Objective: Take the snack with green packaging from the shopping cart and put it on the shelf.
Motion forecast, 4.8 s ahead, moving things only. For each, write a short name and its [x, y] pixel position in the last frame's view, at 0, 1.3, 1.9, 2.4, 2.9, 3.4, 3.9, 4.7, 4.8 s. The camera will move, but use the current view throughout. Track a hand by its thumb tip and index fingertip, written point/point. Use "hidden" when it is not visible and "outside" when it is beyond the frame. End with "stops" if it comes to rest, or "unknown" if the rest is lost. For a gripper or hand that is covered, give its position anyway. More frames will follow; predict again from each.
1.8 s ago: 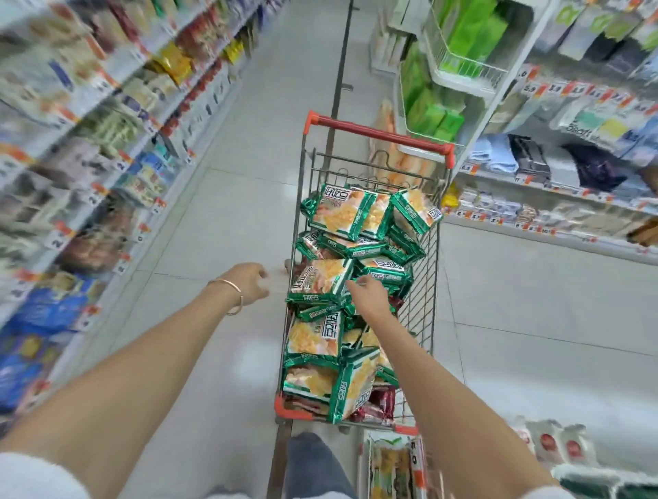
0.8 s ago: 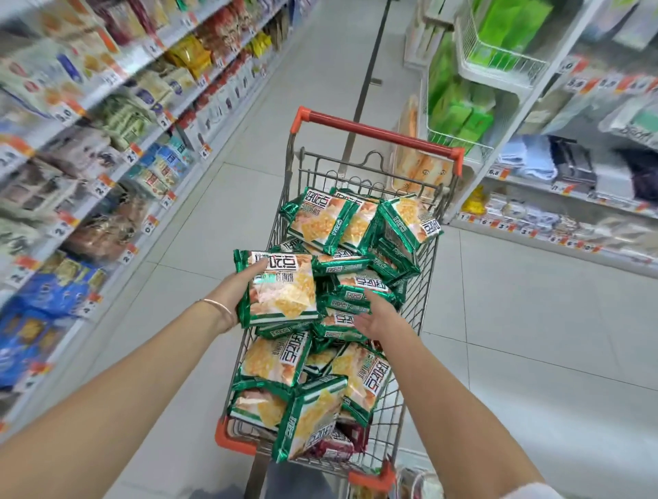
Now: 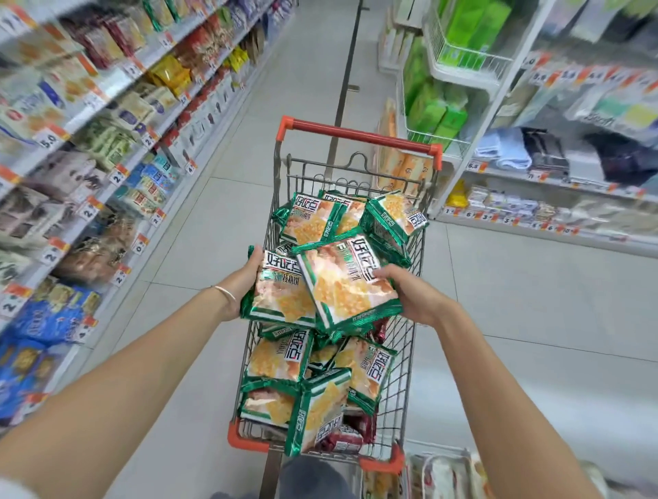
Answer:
green cracker packet: [283, 290] outside outside outside outside outside outside hidden hidden
green cracker packet: [347, 280] outside outside outside outside outside stops
left hand: [263, 245]/[283, 284] outside outside outside outside outside [385, 476]/[395, 409] [241, 288]/[236, 293] [234, 281]/[229, 292]
right hand: [370, 275]/[365, 281] outside outside outside outside outside outside [314, 305]/[331, 298] [306, 289]/[324, 302]

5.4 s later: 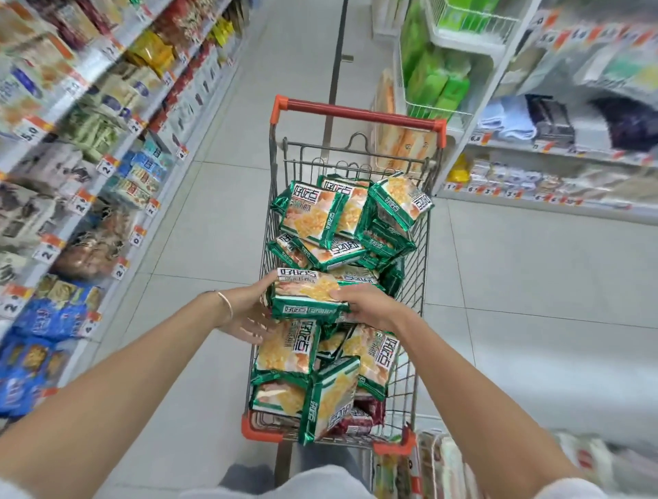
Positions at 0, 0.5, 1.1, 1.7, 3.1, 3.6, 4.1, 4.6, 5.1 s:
green cracker packet: [306, 294] [287, 295] [272, 292] [303, 300] outside outside outside outside outside
green cracker packet: [331, 398] [331, 398] [360, 362] [335, 278] hidden outside outside outside outside
left hand: [280, 275]/[279, 320] [268, 288]/[272, 291] [251, 288]/[257, 290] [289, 283]/[292, 282] unknown
right hand: [322, 295]/[327, 299] [373, 363]/[358, 347] [367, 353]/[368, 351] [336, 289]/[336, 288] unknown

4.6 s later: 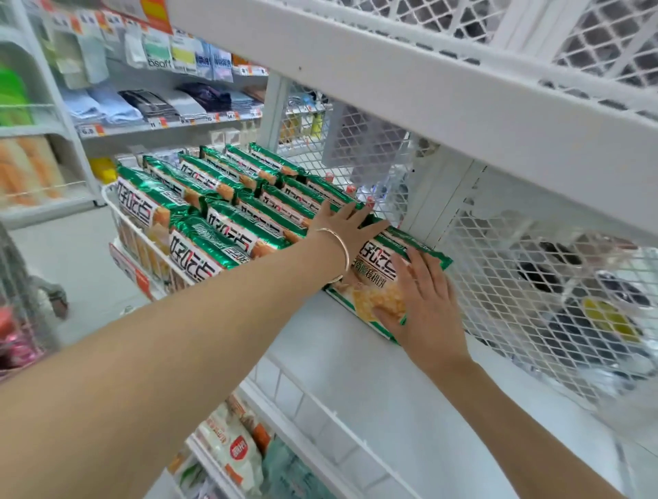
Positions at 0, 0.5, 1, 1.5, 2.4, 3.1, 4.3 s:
left hand: [356, 281]/[386, 215] [272, 252]/[264, 202] outside outside outside outside outside
right hand: [375, 305]/[400, 255] [353, 330]/[367, 271] outside outside outside outside outside

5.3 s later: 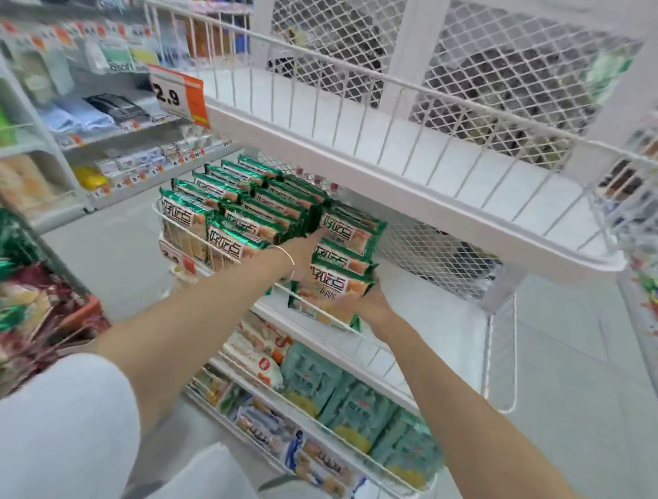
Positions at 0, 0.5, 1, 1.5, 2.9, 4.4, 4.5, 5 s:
green cracker packet: [342, 261] [340, 244] [330, 242] stops
green cracker packet: [329, 291] [323, 269] [321, 258] stops
left hand: [316, 290]/[326, 227] [305, 273]/[322, 217] [306, 264]/[311, 207] [134, 249]/[126, 226] outside outside outside outside
right hand: [330, 308]/[355, 273] [314, 282]/[367, 246] [314, 281]/[335, 233] [182, 241]/[200, 216] outside outside outside outside

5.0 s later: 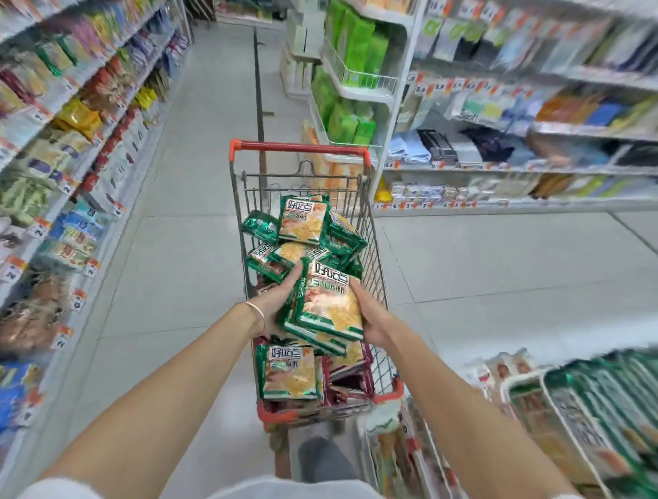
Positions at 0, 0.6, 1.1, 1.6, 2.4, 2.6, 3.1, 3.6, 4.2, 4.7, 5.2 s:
green cracker packet: [308, 327] outside outside outside outside outside outside stops
green cracker packet: [328, 299] outside outside outside outside outside outside stops
left hand: [310, 268]/[306, 295] [611, 454]/[560, 467] outside outside outside outside outside outside outside outside/[551, 454] [338, 382]/[320, 361]
right hand: [347, 281]/[333, 302] outside outside outside outside outside outside outside outside outside [399, 433]/[410, 394]

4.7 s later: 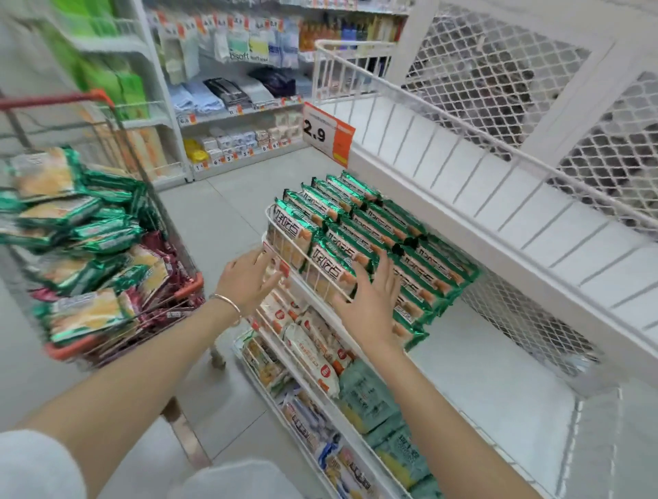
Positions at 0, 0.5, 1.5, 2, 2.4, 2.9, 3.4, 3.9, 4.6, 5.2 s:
green cracker packet: [46, 174] [46, 174] [45, 170] [43, 168] [43, 215] [18, 230] [33, 221] [35, 211] [49, 203] [224, 237]
green cracker packet: hidden [110, 240] [110, 240] [110, 240] [110, 240] [113, 240] [106, 187] [81, 194] [83, 196] [265, 250]
left hand: [281, 274]/[274, 253] [101, 280]/[89, 278] outside outside [18, 190]/[16, 227] outside outside outside/[23, 221] [62, 176]/[47, 195] [257, 228]/[263, 238]
right hand: [335, 291]/[353, 260] [167, 292]/[175, 265] [46, 167]/[86, 160] [62, 156]/[67, 162] [114, 193]/[116, 199] [102, 241]/[124, 252] [113, 175]/[118, 182] [67, 167]/[106, 178] [78, 181]/[91, 199] [266, 246]/[271, 253]

